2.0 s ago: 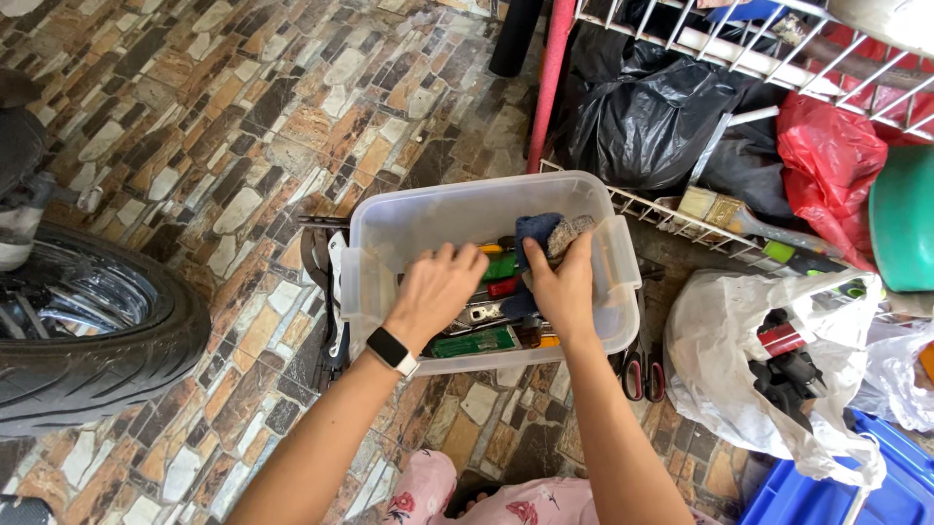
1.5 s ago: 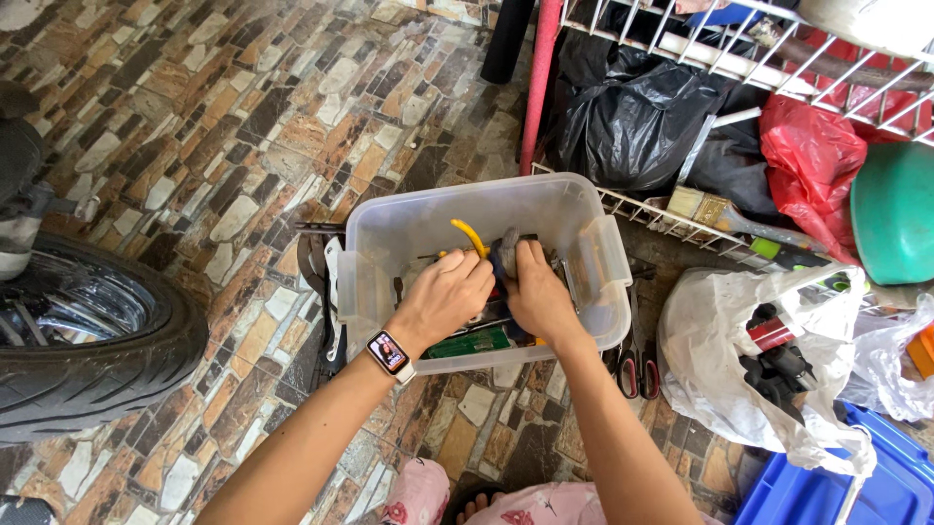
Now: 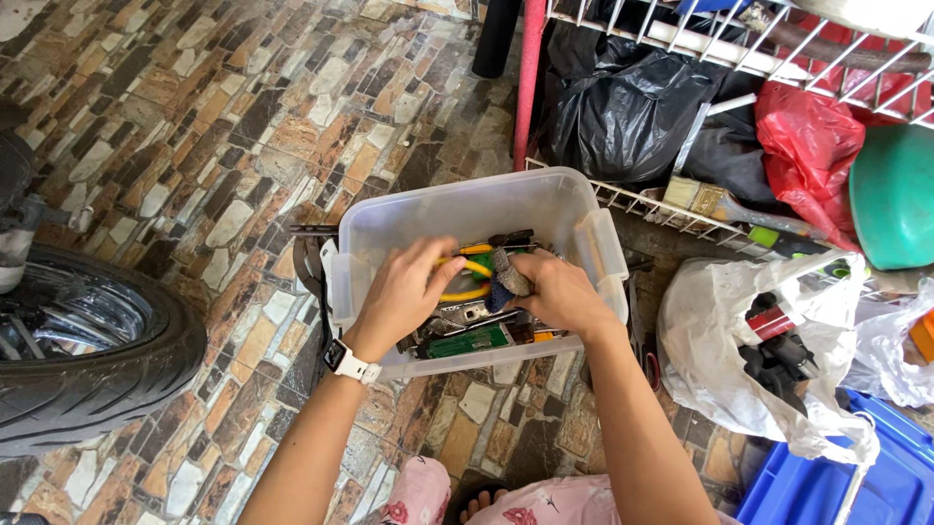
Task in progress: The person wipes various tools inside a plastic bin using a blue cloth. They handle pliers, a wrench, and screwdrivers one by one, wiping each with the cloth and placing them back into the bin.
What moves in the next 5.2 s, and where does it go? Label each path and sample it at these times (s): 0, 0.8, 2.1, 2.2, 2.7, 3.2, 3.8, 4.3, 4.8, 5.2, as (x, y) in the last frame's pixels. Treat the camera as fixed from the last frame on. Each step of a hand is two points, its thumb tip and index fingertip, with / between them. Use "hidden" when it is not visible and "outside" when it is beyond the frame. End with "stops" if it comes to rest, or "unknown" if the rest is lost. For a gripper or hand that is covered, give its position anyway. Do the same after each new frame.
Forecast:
blue and grey cloth: (506, 274) (491, 270) (575, 237) (544, 245) (519, 256) (561, 237) (544, 245) (584, 248) (533, 237) (597, 225)
yellow-handled pliers: (473, 277) (467, 255) (473, 249) (483, 249) (485, 256) (497, 246) (508, 248) (537, 237) (493, 257) (499, 258)
left hand: (460, 262)/(452, 246) (473, 279)/(464, 282) (444, 256)/(450, 241) (456, 257)/(461, 239) (473, 261)/(480, 253) (471, 272)/(476, 262) (500, 274)/(505, 262) (525, 278)/(528, 259) (481, 278)/(490, 264) (491, 281)/(490, 272)
right hand: (511, 305)/(510, 269) (500, 290)/(485, 260) (554, 230)/(569, 224) (526, 246)/(538, 233) (509, 266)/(510, 250) (546, 232)/(561, 224) (531, 247)/(536, 244) (572, 239)/(581, 237) (518, 248)/(550, 259) (582, 216)/(592, 212)

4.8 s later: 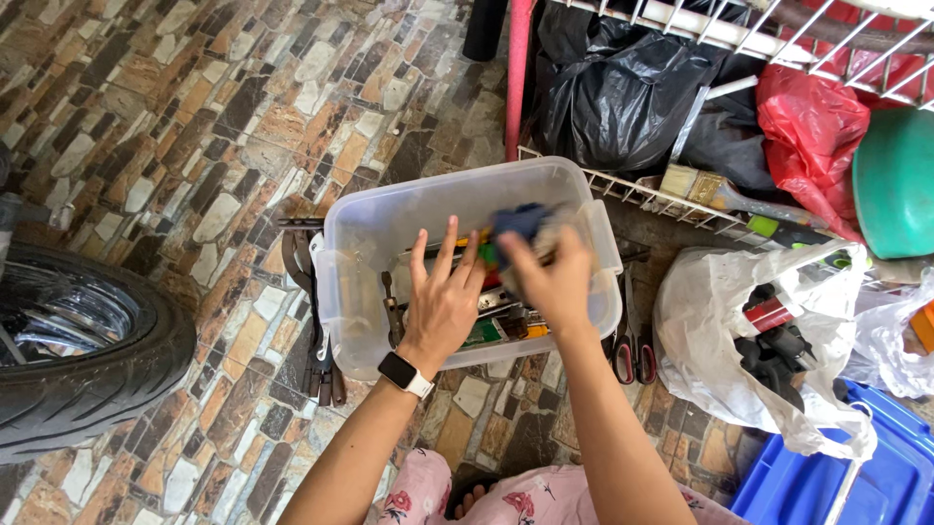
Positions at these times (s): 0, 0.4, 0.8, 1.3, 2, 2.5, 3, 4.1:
blue and grey cloth: (525, 230) (590, 217) (533, 223) (516, 233) (506, 238) (521, 230) (527, 231) (526, 238)
yellow-handled pliers: (485, 251) (491, 252) (483, 244) (487, 255) (466, 256) (479, 265) (458, 267) (486, 257)
left hand: (473, 273)/(482, 258) (483, 276)/(481, 266) (476, 266)/(472, 254) (488, 272)/(484, 258) (468, 257)/(472, 257) (476, 269)/(474, 274) (446, 253)/(462, 261) (484, 273)/(481, 275)
right hand: (510, 242)/(543, 252) (575, 208)/(585, 204) (531, 222)/(525, 224) (502, 246)/(520, 235) (491, 255)/(519, 215) (519, 235)/(541, 225) (512, 222)/(573, 175) (522, 233)/(540, 210)

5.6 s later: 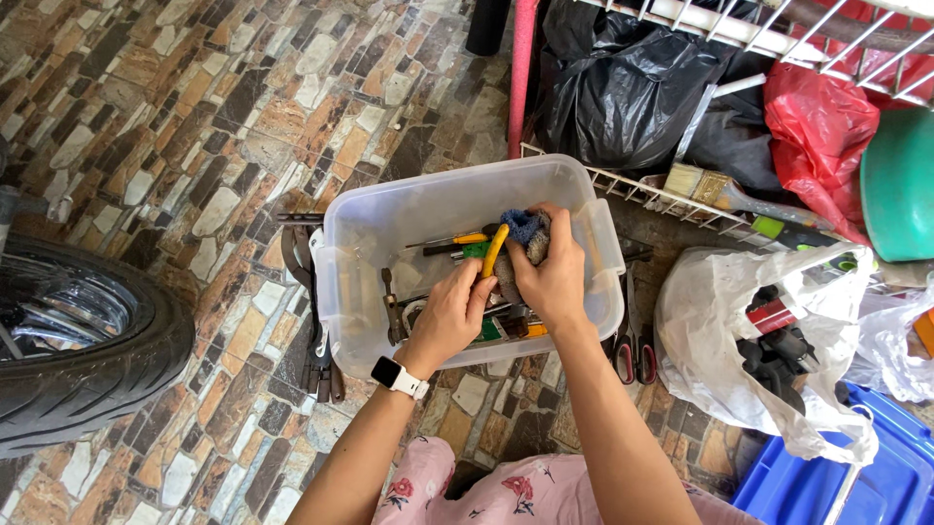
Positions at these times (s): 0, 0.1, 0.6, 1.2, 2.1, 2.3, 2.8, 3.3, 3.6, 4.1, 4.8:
blue and grey cloth: (524, 236) (530, 233) (520, 242) (523, 242) (571, 267) (545, 276) (594, 171) (697, 188) (693, 174) (584, 250) (617, 198)
yellow-handled pliers: (490, 260) (492, 261) (479, 262) (454, 249) (444, 255) (441, 244) (509, 165) (638, 196) (610, 226) (573, 291) (567, 275)
left hand: (494, 281)/(482, 277) (494, 281)/(483, 276) (479, 269)/(480, 272) (445, 255)/(450, 253) (415, 240)/(407, 219) (389, 226)/(392, 197) (441, 140)/(460, 130) (648, 243)/(660, 149) (626, 230)/(628, 216) (564, 268)/(578, 255) (552, 273)/(574, 275)
right hand: (512, 241)/(535, 211) (526, 234)/(549, 204) (497, 250)/(518, 217) (537, 222)/(545, 202) (574, 284)/(581, 235) (541, 295)/(571, 247) (585, 157)/(594, 110) (698, 161)/(686, 138) (705, 142)/(699, 134) (595, 278)/(574, 246) (629, 220)/(614, 198)

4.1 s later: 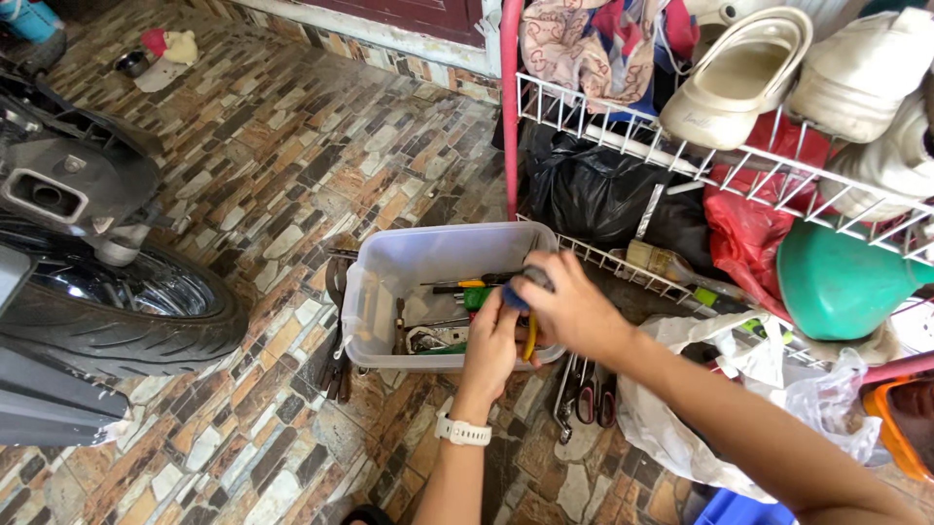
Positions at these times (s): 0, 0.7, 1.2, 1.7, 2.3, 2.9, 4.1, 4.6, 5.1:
blue and grey cloth: (525, 286) (562, 251) (564, 244) (565, 258) (577, 359) (604, 366) (548, 293) stops
yellow-handled pliers: (528, 324) (529, 313) (529, 314) (534, 312) (533, 309) (597, 327) (585, 358) stops
large flat double-ring wrench: (441, 338) (441, 338) (441, 338) (441, 338) (441, 338) (441, 338) (441, 338) (441, 338) (480, 302)
left hand: (513, 299)/(527, 292) (508, 305)/(528, 310) (511, 311)/(531, 314) (506, 306)/(533, 312) (540, 308)/(537, 295) (518, 317)/(506, 308) (475, 278)/(469, 272) (466, 319)/(467, 320) (461, 313)/(464, 315)
right hand: (536, 311)/(515, 280) (574, 270)/(557, 250) (574, 260)/(554, 246) (577, 265)/(562, 226) (563, 304)/(558, 307) (611, 313)/(605, 329) (542, 303)/(543, 283) stops

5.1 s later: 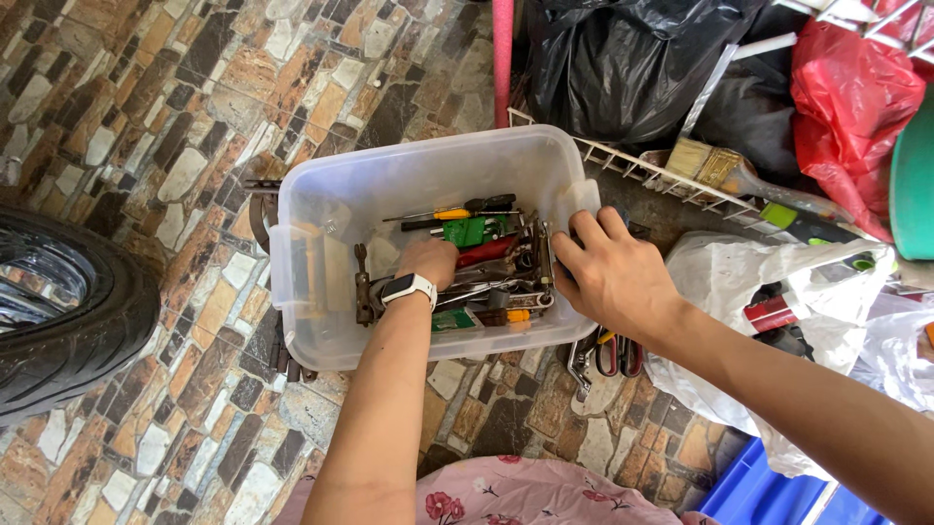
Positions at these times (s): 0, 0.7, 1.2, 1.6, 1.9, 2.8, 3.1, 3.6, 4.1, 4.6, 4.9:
blue and grey cloth: (572, 251) (570, 255) (643, 242) (645, 242) (641, 229) (586, 220) (550, 270) (594, 221) (609, 186) (594, 194) (525, 318)
large flat double-ring wrench: (474, 271) (465, 286) (566, 331) (603, 312) (628, 330) (586, 349) (584, 294) (585, 305) (603, 302) (605, 303) (618, 287)
left hand: (439, 266)/(443, 265) (445, 263)/(445, 244) (482, 246)/(484, 239) (539, 259)/(540, 264) (550, 263)/(543, 264) (542, 410)/(511, 304) (536, 391)/(503, 323) stops
right hand: (558, 268)/(564, 248) (565, 273)/(568, 248) (633, 235)/(648, 218) (645, 219)/(655, 204) (665, 185)/(666, 179) (582, 265)/(600, 207) (583, 303)/(565, 280) (609, 216)/(622, 183) (618, 214)/(619, 177) (604, 208)/(604, 173) (549, 329)/(532, 297)

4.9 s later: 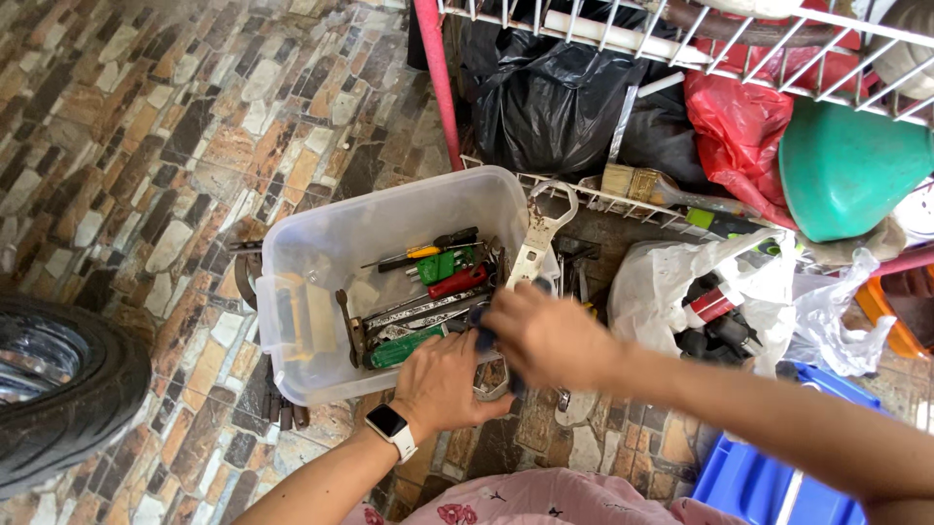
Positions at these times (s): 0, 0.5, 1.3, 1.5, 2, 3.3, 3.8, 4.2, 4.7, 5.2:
blue and grey cloth: (489, 330) (496, 317) (517, 249) (546, 200) (509, 279) (510, 365) (495, 365) (521, 273) (550, 225) (541, 228)
large flat double-ring wrench: (522, 277) (524, 274) (515, 294) (518, 289) (517, 296) (531, 288) (530, 289) (521, 297) stops
left hand: (513, 391)/(474, 337) (518, 393)/(474, 341) (513, 391)/(473, 343) (513, 392)/(475, 346) (512, 404)/(473, 339) (503, 412)/(474, 356) (502, 409)/(478, 353) (505, 404)/(474, 355) (504, 401)/(479, 348) (505, 402)/(481, 347)
right hand: (511, 337)/(492, 311) (509, 332)/(489, 307) (541, 279)/(515, 261) (551, 193)/(546, 167) (528, 282)/(510, 253) (532, 374)/(504, 360) (524, 384)/(492, 364) (543, 292)/(519, 263) (560, 248)/(551, 218) (553, 251)/(540, 214)

